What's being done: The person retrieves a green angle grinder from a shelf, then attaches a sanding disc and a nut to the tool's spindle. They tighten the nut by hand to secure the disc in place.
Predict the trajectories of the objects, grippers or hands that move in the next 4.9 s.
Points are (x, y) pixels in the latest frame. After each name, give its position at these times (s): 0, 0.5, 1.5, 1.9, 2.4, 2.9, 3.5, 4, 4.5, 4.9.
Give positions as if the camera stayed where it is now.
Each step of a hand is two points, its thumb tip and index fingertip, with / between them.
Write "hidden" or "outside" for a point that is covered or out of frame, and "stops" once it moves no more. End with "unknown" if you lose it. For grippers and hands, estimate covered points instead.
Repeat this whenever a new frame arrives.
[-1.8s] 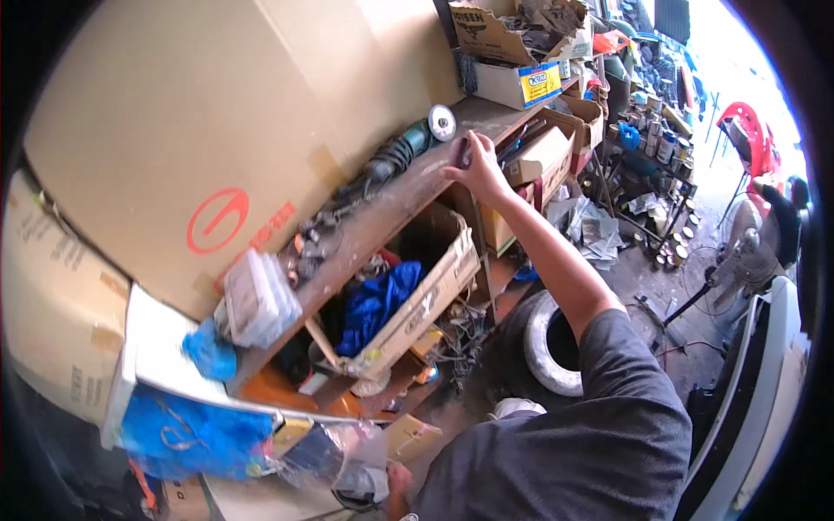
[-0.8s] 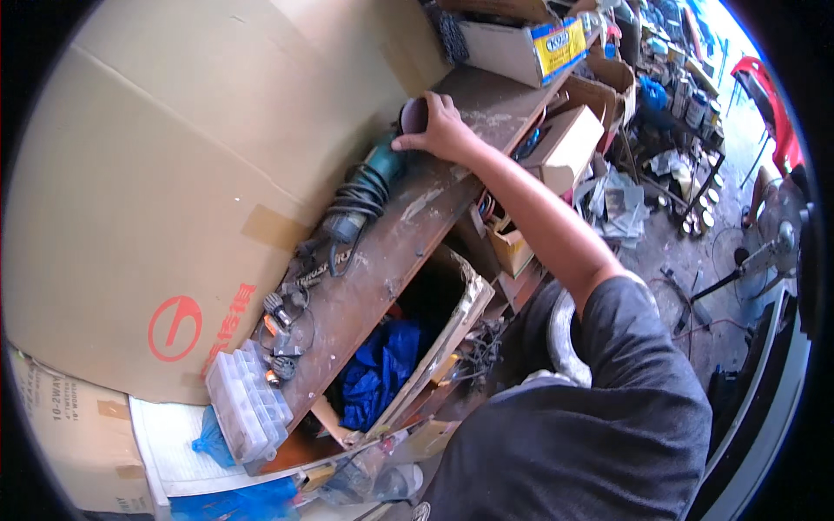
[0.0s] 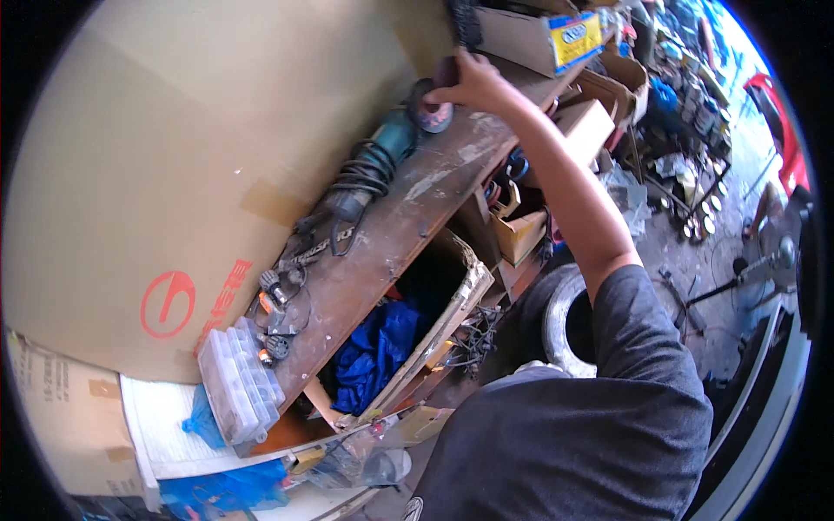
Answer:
green angle grinder: (387, 147) (387, 147) (373, 138) (208, 361) outside outside outside outside outside outside
maroon sanding disc: (447, 73) (474, 97) stops
round metal lock nut: (437, 105) (437, 105) (417, 86) (44, 395) hidden hidden hidden hidden hidden hidden
left hand: (422, 404)/(426, 404) (444, 407)/(449, 406) (388, 147)/(341, 107) (205, 373)/(169, 277) outside/(307, 519) outside outside outside outside outside
right hand: (426, 103)/(456, 51) (404, 171)/(419, 163) (415, 163)/(420, 167) (428, 181)/(427, 181) outside/(405, 501) outside (526, 399)/(516, 402) (543, 383)/(541, 385) outside outside

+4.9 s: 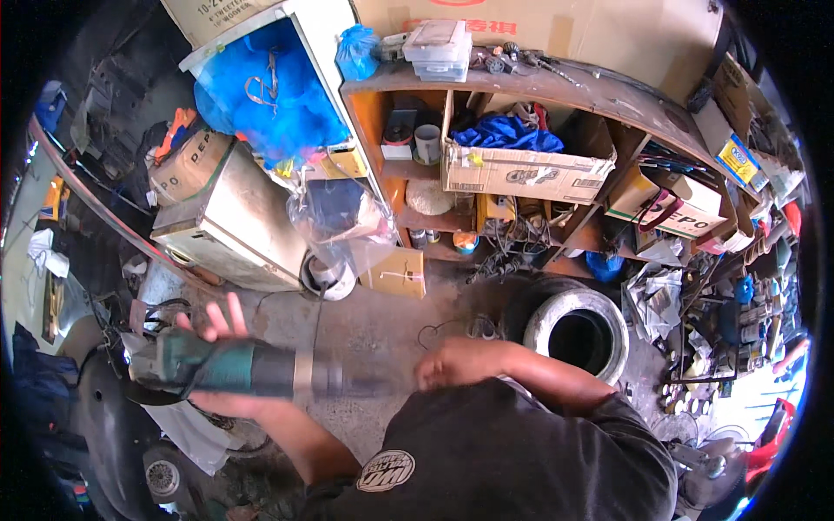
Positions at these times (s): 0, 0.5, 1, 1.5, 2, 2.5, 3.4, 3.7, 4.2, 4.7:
green angle grinder: (222, 366) (198, 379) (326, 356) (388, 415) (376, 383) (392, 360) (492, 391) (544, 415) (544, 380) (548, 373)
round metal lock nut: hidden (148, 414) (271, 303) (320, 321) (364, 336) (411, 316) hidden hidden hidden hidden
left hand: (186, 385)/(182, 311) (183, 364)/(170, 355) (317, 333)/(305, 317) (416, 362)/(394, 335) (384, 372)/(380, 336) (406, 359)/(385, 303) (516, 383)/(533, 369) (562, 415)/(582, 405) (559, 391)/(580, 384) (566, 391)/(589, 381)
right hand: (423, 386)/(424, 381) (496, 289)/(485, 299) (376, 374)/(369, 362) (387, 365)/(387, 357) (434, 345)/(432, 327) (385, 405)/(380, 395) (557, 415)/(554, 402) (589, 412)/(616, 404) (597, 389)/(625, 386) (579, 381)/(613, 369)

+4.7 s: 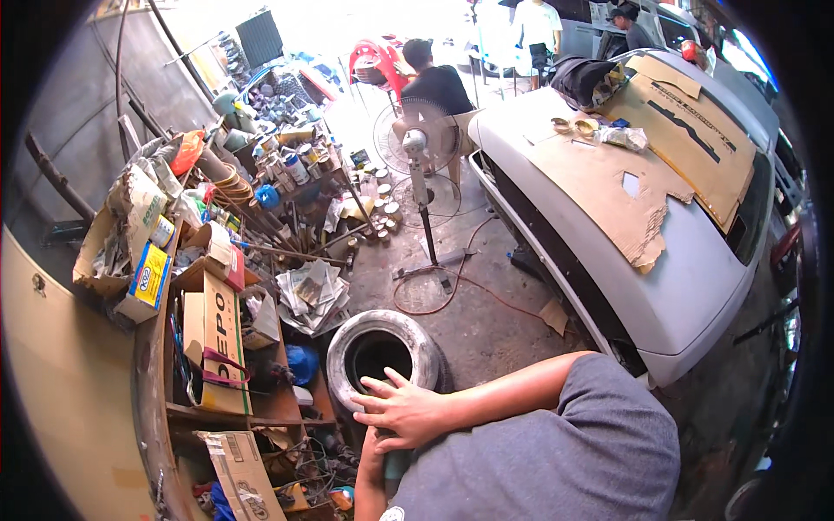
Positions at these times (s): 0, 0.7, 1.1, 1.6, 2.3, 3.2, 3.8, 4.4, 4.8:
green angle grinder: (395, 458) (409, 463) (411, 462) (416, 466) (416, 467) (417, 465) (413, 469) (392, 520) outside
round metal lock nut: hidden hidden (408, 407) (410, 411) hidden hidden hidden (379, 433) (361, 458)
left hand: (400, 439)/(387, 403) (424, 444)/(413, 404) (416, 446)/(408, 407) (425, 445)/(409, 408) (426, 445)/(409, 408) (426, 444)/(409, 407) (421, 449)/(402, 410) (391, 504)/(368, 472) outside/(359, 497)
right hand: (382, 447)/(358, 414) (408, 437)/(392, 425) (403, 391)/(385, 380) (411, 417)/(413, 398) (427, 408)/(407, 409) (418, 425)/(408, 415) (416, 430)/(399, 431) (375, 416)/(369, 426) (351, 442)/(350, 451)

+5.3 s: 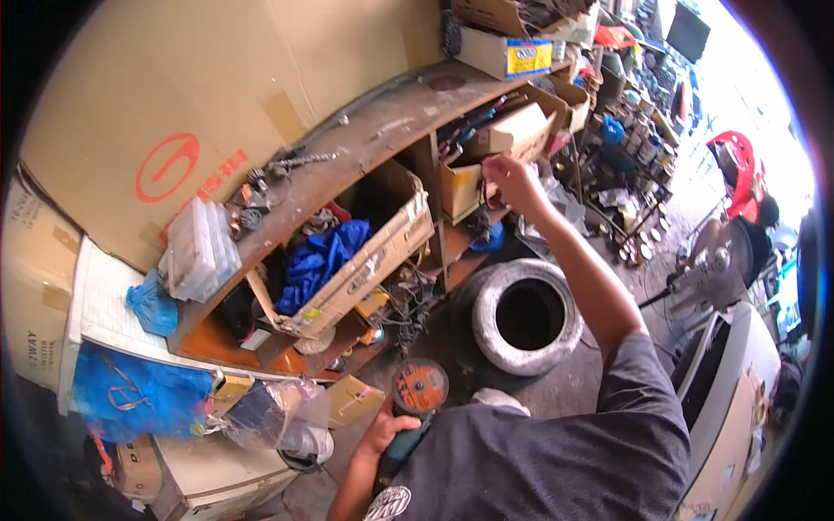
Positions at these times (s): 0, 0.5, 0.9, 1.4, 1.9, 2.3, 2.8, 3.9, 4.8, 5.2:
green angle grinder: (407, 432) (422, 439) (425, 438) (429, 435) (473, 439) (523, 461) (546, 466) (535, 448) stops
maroon sanding disc: (447, 83) (469, 69) (458, 97) (494, 350) (545, 410) (600, 440) (624, 448) (592, 423) (594, 429) (598, 429)
round metal lock nut: hidden hidden hidden hidden hidden hidden hidden (583, 463) (620, 452) (630, 440)
left hand: (416, 422)/(424, 387) (426, 437)/(414, 410) (433, 426)/(423, 396) (452, 423)/(454, 383) (510, 435)/(518, 400) (561, 459)/(565, 424) (581, 467)/(583, 429) (555, 442)/(567, 426) (556, 445)/(567, 422) (556, 447)/(571, 421)
right hand: (493, 171)/(493, 165) (453, 92)/(459, 84) (480, 108)/(461, 97) (526, 347)/(515, 336) (550, 411)/(560, 394) (593, 437)/(598, 423) (612, 447)/(614, 435) (592, 459)/(591, 454) (627, 453)/(618, 448) (633, 445)/(635, 428)

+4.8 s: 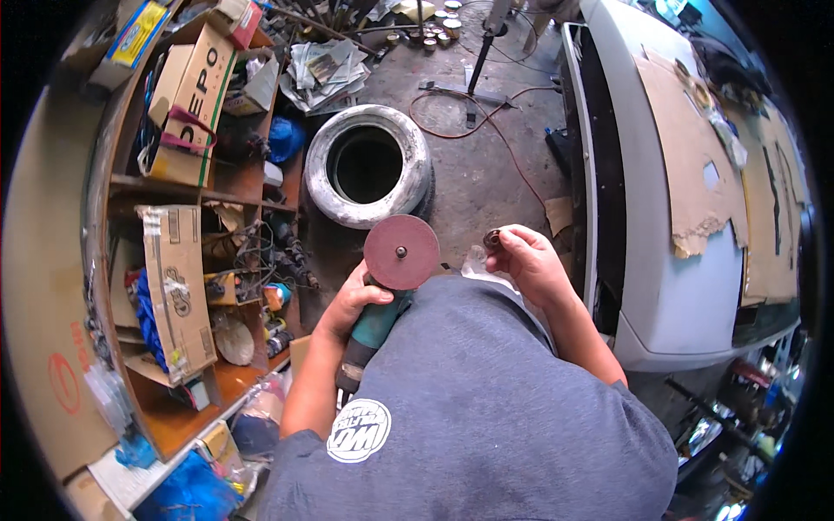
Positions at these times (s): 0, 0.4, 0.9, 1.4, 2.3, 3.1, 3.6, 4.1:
round metal lock nut: (493, 240) (478, 223) (444, 225) (454, 215) (469, 201) (466, 207) (437, 238) (420, 244)
right hand: (501, 235)/(486, 236) (486, 227)/(476, 204) (442, 245)/(433, 213) (452, 233)/(445, 202) (474, 210)/(463, 190) (472, 214)/(459, 195) (441, 260)/(428, 229) (431, 262)/(409, 234)

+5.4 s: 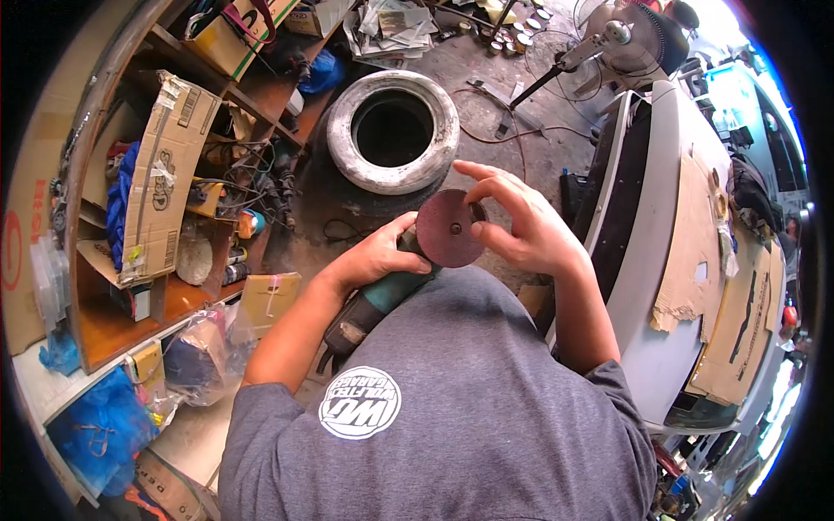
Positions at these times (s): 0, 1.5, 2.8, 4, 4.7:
round metal lock nut: (477, 212) (494, 281) hidden (456, 230) (459, 233)
right hand: (485, 230)/(476, 203) (499, 295)/(477, 256) (484, 248)/(461, 195) (461, 245)/(454, 220) (452, 251)/(470, 227)

